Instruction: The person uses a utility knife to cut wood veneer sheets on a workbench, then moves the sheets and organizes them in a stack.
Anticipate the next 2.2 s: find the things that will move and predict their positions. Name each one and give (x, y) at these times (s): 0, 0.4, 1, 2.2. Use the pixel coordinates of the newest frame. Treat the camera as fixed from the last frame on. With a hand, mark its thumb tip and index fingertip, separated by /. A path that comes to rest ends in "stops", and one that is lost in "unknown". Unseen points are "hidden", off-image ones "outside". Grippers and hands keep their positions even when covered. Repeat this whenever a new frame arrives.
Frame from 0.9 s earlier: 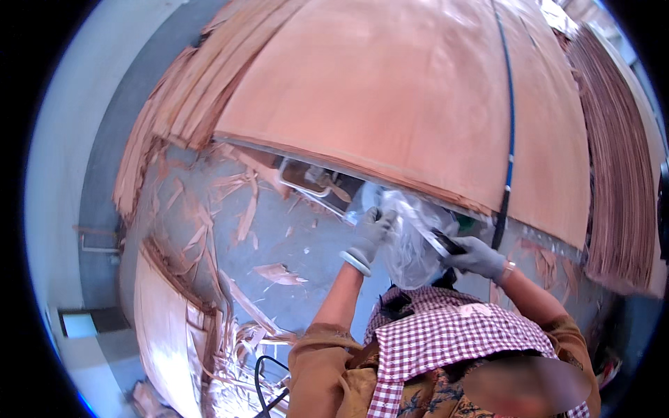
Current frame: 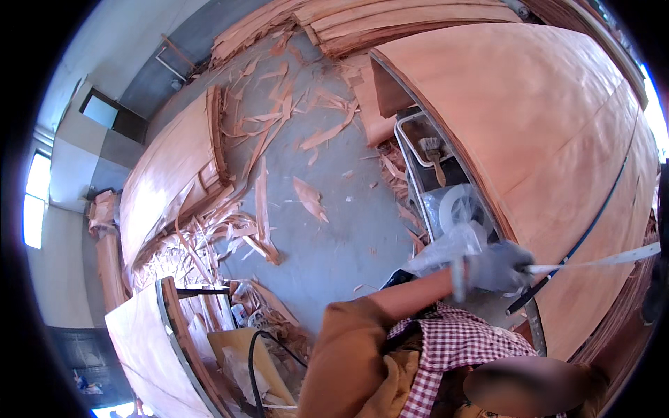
white tape strip: (591, 262) (525, 246) (419, 177) hidden
dark utility knife: (569, 240) (594, 224) (442, 172) (426, 176)
left hand: (527, 282)/(525, 276) (440, 247)/(437, 248) (412, 155)/(411, 154) (295, 177)/(293, 171)
right hand: (608, 289)/(608, 285) (593, 227)/(593, 217) (436, 178)/(436, 176) (424, 186)/(427, 177)

